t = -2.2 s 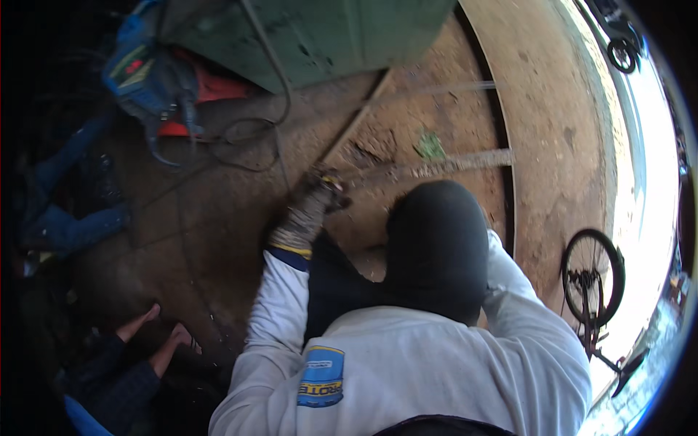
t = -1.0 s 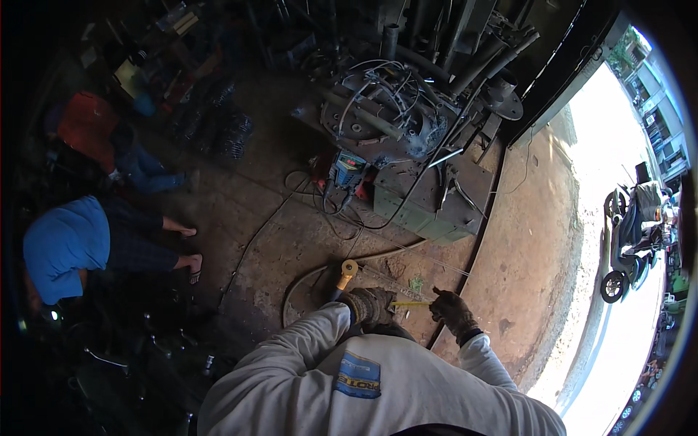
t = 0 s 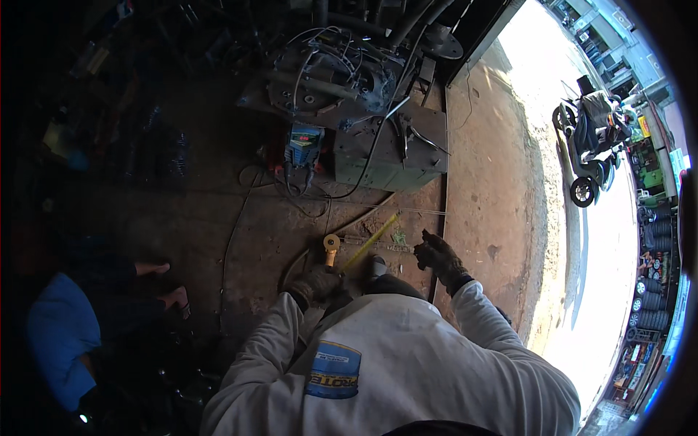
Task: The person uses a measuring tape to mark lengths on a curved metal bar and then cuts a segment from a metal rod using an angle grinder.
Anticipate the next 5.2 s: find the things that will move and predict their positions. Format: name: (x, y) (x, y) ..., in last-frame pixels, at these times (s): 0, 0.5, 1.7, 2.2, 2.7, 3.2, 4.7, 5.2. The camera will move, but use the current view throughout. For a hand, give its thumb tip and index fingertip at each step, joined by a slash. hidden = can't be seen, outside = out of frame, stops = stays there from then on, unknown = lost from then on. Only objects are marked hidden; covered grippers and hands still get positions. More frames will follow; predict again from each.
yellow tape measure: (334, 281) (291, 180) (298, 136) (300, 134) (297, 136) (299, 135) (304, 134) (302, 258)
left hand: (345, 277)/(343, 277) (304, 160)/(302, 170) (314, 121)/(309, 128) (314, 115)/(312, 123) (310, 118)/(310, 125) (313, 117)/(311, 125) (318, 118)/(317, 127) (306, 237)/(308, 244)
right hand: (424, 246)/(422, 236) (437, 284)/(435, 288) (433, 262)/(432, 267) (434, 263)/(431, 268) (434, 268)/(432, 274) (431, 270)/(431, 273) (434, 267)/(432, 272) (437, 260)/(435, 263)

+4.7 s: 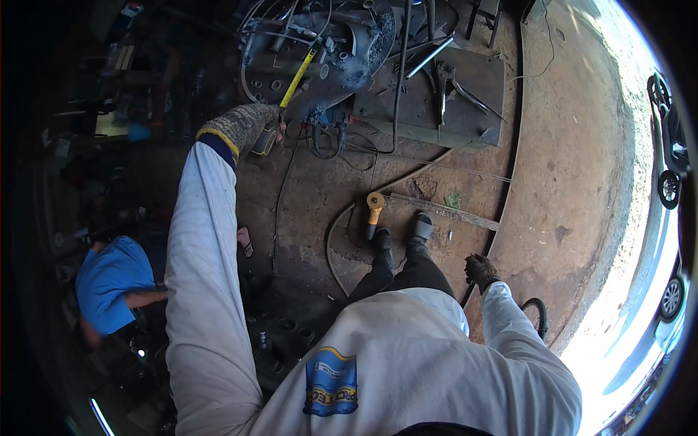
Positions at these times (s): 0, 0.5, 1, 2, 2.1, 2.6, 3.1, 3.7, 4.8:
yellow tape measure: (266, 137) (287, 256) (259, 259) (227, 111) (224, 102) (236, 107) (232, 114) (221, 111) (223, 114)
left hand: (281, 112)/(284, 122) (292, 236)/(295, 242) (259, 236)/(265, 243) (234, 100)/(234, 105) (229, 95)/(231, 97) (244, 89)/(245, 94) (241, 90)/(245, 93) (231, 89)/(235, 94) (228, 96)/(237, 94)
right hand: (468, 256)/(465, 260) (471, 249)/(470, 252) (484, 259)/(481, 263) (400, 279)/(400, 282) (393, 278)/(393, 280) (382, 279)/(382, 281) (380, 278)/(379, 282) (382, 273)/(377, 279) (384, 266)/(377, 272)

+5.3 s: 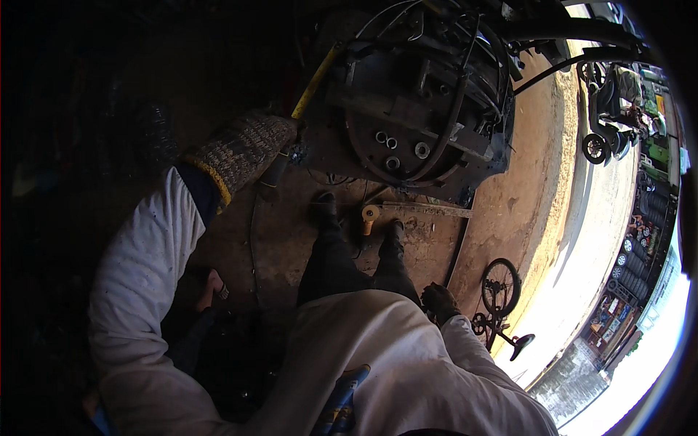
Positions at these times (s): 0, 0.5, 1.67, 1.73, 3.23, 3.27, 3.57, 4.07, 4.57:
yellow tape measure: (276, 169) (277, 170) (276, 166) (275, 165) (255, 133) (257, 132) (255, 137) (215, 174) (420, 311)
left hand: (282, 139)/(288, 131) (279, 143)/(287, 135) (280, 140)/(287, 131) (281, 140)/(286, 132) (270, 111)/(270, 114) (272, 111)/(272, 113) (279, 112)/(279, 116) (220, 125)/(230, 132) (434, 288)/(427, 284)
right hand: (430, 282)/(424, 287) (427, 280)/(423, 286) (427, 282)/(423, 286) (427, 282)/(423, 286) (425, 291)/(420, 291) (424, 292)/(420, 292) (422, 297)/(415, 297) (421, 311)/(418, 309) (460, 287)/(454, 288)

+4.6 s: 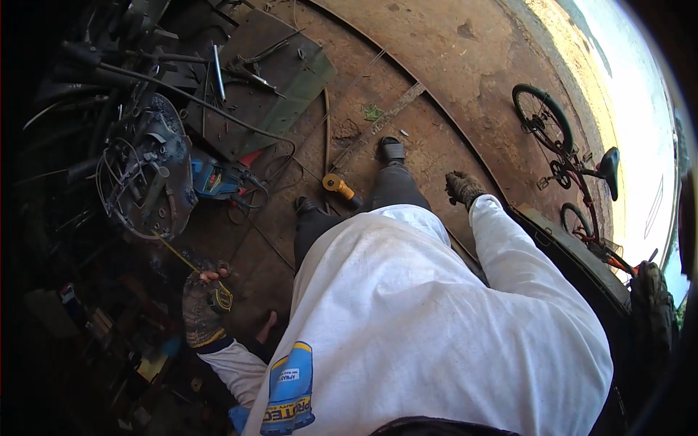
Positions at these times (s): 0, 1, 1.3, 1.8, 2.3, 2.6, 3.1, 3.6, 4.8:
yellow tape measure: (220, 295) (346, 268) (364, 282) (370, 231) (360, 177) (359, 147) (340, 168) (341, 173) (334, 182)
left hand: (202, 280)/(209, 276) (360, 273)/(352, 265) (370, 292)/(366, 281) (370, 220)/(372, 225) (364, 175)/(361, 172) (365, 147)/(360, 147) (343, 173)/(343, 171) (340, 180)/(340, 178) unknown
right hand: (446, 175)/(447, 179) (481, 155)/(482, 157) (471, 164)/(473, 166) (453, 145)/(458, 144) (419, 131)/(423, 129) (379, 120)/(375, 119) (439, 79)/(434, 82) (410, 102)/(409, 105) (406, 103)/(413, 107)

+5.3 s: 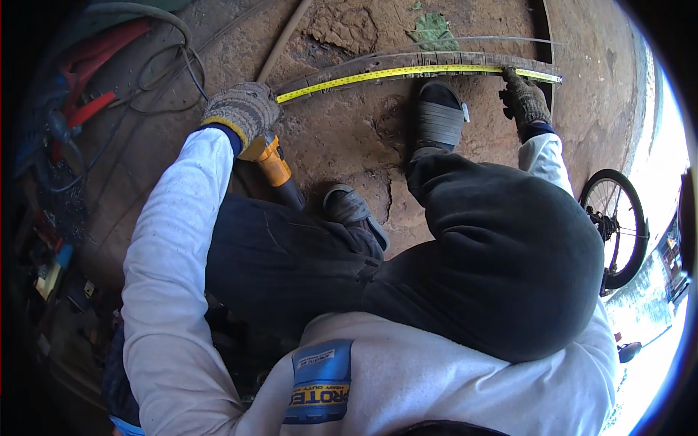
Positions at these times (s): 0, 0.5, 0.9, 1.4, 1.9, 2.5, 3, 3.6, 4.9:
left hand: (272, 107)/(261, 103) (270, 94)/(259, 94) (271, 97)/(259, 94) (272, 100)/(259, 94) (272, 100)/(260, 96) (274, 97)/(263, 94) (274, 97)/(265, 92) (274, 96)/(264, 91) (284, 88)/(262, 88)
right hand: (505, 69)/(504, 83) (505, 73)/(503, 82) (506, 73)/(503, 82) (506, 74)/(506, 77) (511, 76)/(502, 86) (432, 123)/(431, 114) (425, 119)/(398, 99) (401, 93)/(373, 69) (405, 93)/(377, 70)

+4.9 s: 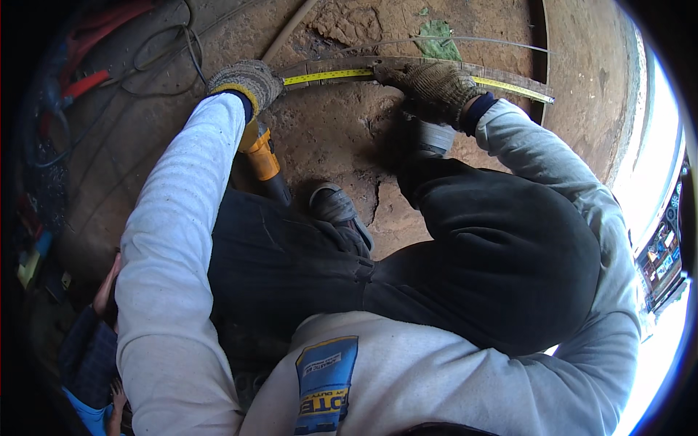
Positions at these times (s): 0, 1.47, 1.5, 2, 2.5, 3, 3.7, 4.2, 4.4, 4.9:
yellow tape measure: (257, 118) (273, 105) (274, 105) (277, 104) (281, 102) stops
left hand: (280, 80)/(258, 78) (306, 77)/(269, 74) (306, 77)/(269, 74) (311, 79)/(270, 74) (321, 79)/(280, 73) (325, 79)/(286, 72) (325, 78)/(289, 71) (313, 79)/(288, 71) (309, 83)/(281, 74) (327, 78)/(290, 73)
right hand: (402, 94)/(376, 69) (404, 97)/(379, 70) (403, 95)/(377, 68) (399, 97)/(375, 71) (402, 96)/(378, 69) (405, 97)/(380, 71) (408, 101)/(381, 77) (404, 95)/(379, 67) (402, 94)/(376, 66) (410, 99)/(393, 77)

